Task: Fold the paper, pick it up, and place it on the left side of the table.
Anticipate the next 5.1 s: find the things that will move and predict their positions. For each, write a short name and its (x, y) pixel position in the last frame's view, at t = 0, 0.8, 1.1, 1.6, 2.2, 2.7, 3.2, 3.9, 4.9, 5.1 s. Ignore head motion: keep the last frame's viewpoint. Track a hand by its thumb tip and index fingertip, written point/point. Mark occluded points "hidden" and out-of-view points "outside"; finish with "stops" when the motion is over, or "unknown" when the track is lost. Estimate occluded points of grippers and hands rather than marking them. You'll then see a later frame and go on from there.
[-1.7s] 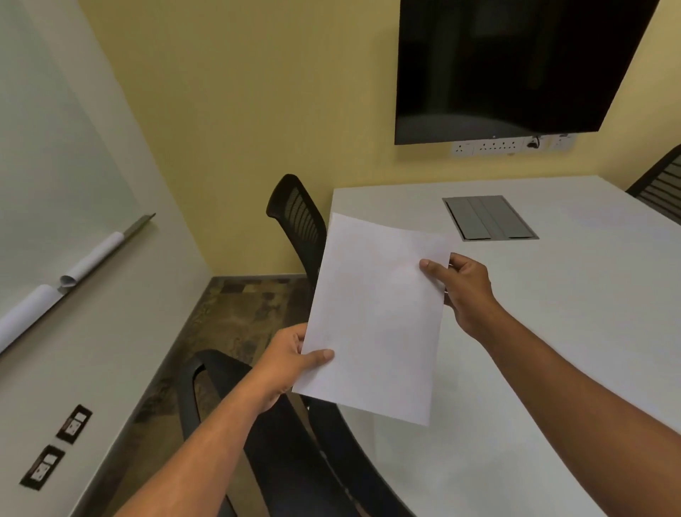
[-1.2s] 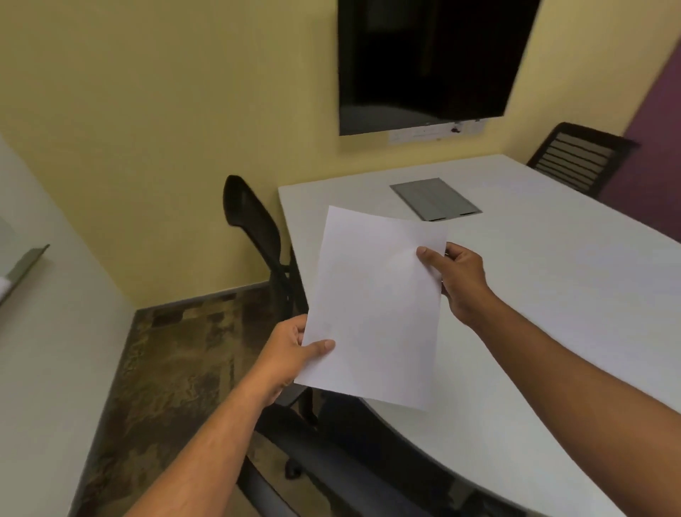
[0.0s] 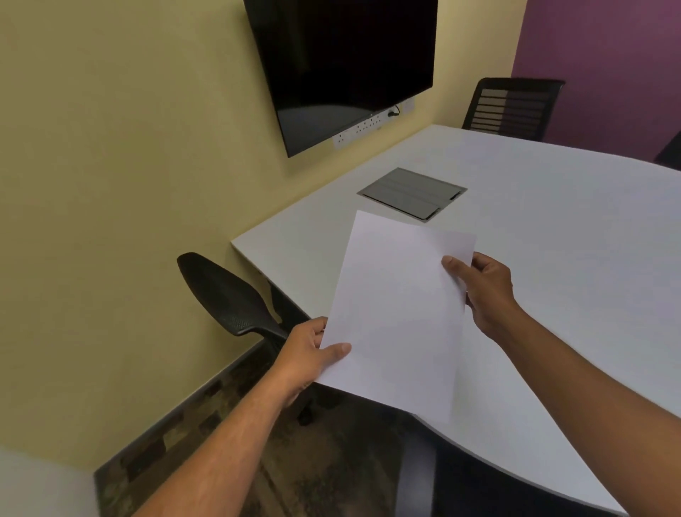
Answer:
white paper sheet: (400, 314) (314, 224) (321, 220) (328, 227) (331, 252) stops
left hand: (350, 344)/(346, 325) (275, 243)/(278, 231) (284, 233)/(290, 225) (289, 241)/(296, 235) (299, 262)/(304, 256) (302, 261)/(307, 252) (298, 262)/(320, 250) (299, 263)/(321, 250) (298, 263)/(321, 250) (305, 249)/(322, 237)
right hand: (445, 260)/(447, 256) (323, 250)/(336, 244) (329, 241)/(339, 237) (331, 248)/(349, 243) (325, 280)/(339, 272) (326, 280)/(338, 278) (322, 288)/(347, 276) (322, 287)/(348, 276) (322, 286)/(347, 275) (324, 273)/(351, 264)

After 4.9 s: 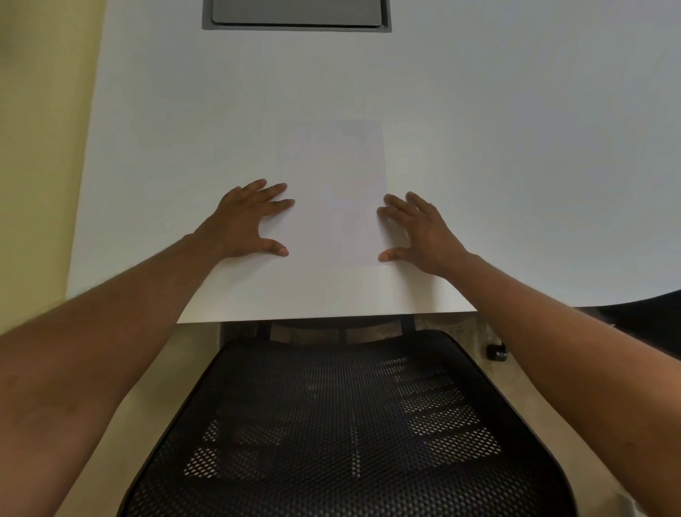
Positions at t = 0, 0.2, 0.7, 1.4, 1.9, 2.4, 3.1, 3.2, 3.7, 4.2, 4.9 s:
left hand: (293, 253)/(292, 196) (296, 222)/(290, 172) (336, 141)/(315, 58) outside outside outside outside outside outside outside outside
right hand: (378, 256)/(384, 207) (378, 238)/(395, 188) (440, 130)/(468, 71) outside outside outside outside outside outside outside outside

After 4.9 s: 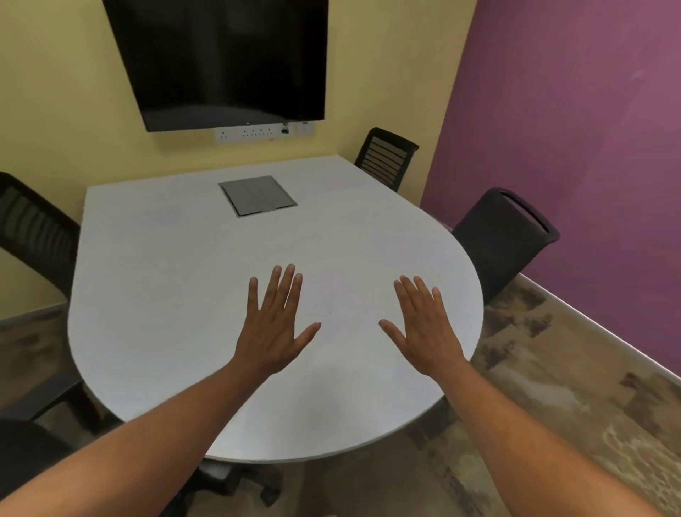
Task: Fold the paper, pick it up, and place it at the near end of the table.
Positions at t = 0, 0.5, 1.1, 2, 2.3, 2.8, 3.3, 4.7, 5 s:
left hand: (315, 321)/(295, 275) (329, 303)/(309, 270) (340, 289)/(316, 265) (336, 325)/(312, 316) (335, 326)/(313, 315) (336, 324)/(315, 312) (337, 324)/(315, 307) stops
right hand: (384, 319)/(399, 282) (386, 290)/(391, 266) (362, 277)/(360, 260) (334, 277)/(329, 265) (334, 274)/(328, 262) (333, 275)/(327, 264) (332, 271)/(326, 261) (335, 281)/(329, 263) (336, 279)/(334, 265)

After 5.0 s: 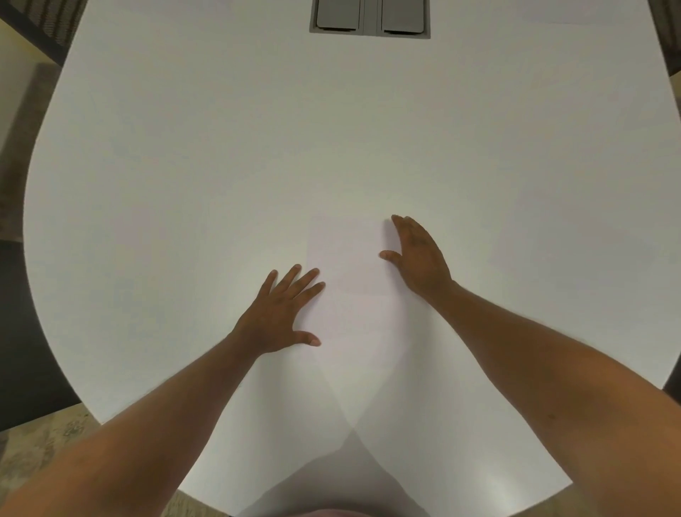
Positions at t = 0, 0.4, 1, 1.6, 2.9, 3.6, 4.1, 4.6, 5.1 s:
white paper sheet: (358, 288) (357, 288) (362, 295) (340, 287) (60, 254) (26, 251) (73, 241) (90, 244) (82, 233)
left hand: (322, 339)/(319, 280) (322, 339)/(319, 280) (330, 326)/(308, 269) (296, 340)/(307, 304) outside/(3, 252) outside/(11, 219) (36, 236)/(57, 212) (62, 240)/(84, 207) (38, 232)/(99, 211)
right hand: (382, 251)/(400, 218) (378, 259)/(399, 226) (385, 270)/(385, 258) (360, 263)/(345, 238) (111, 248)/(136, 237) (54, 273)/(97, 268) (74, 281)/(141, 270) (86, 300)/(129, 288) (77, 300)/(124, 291)

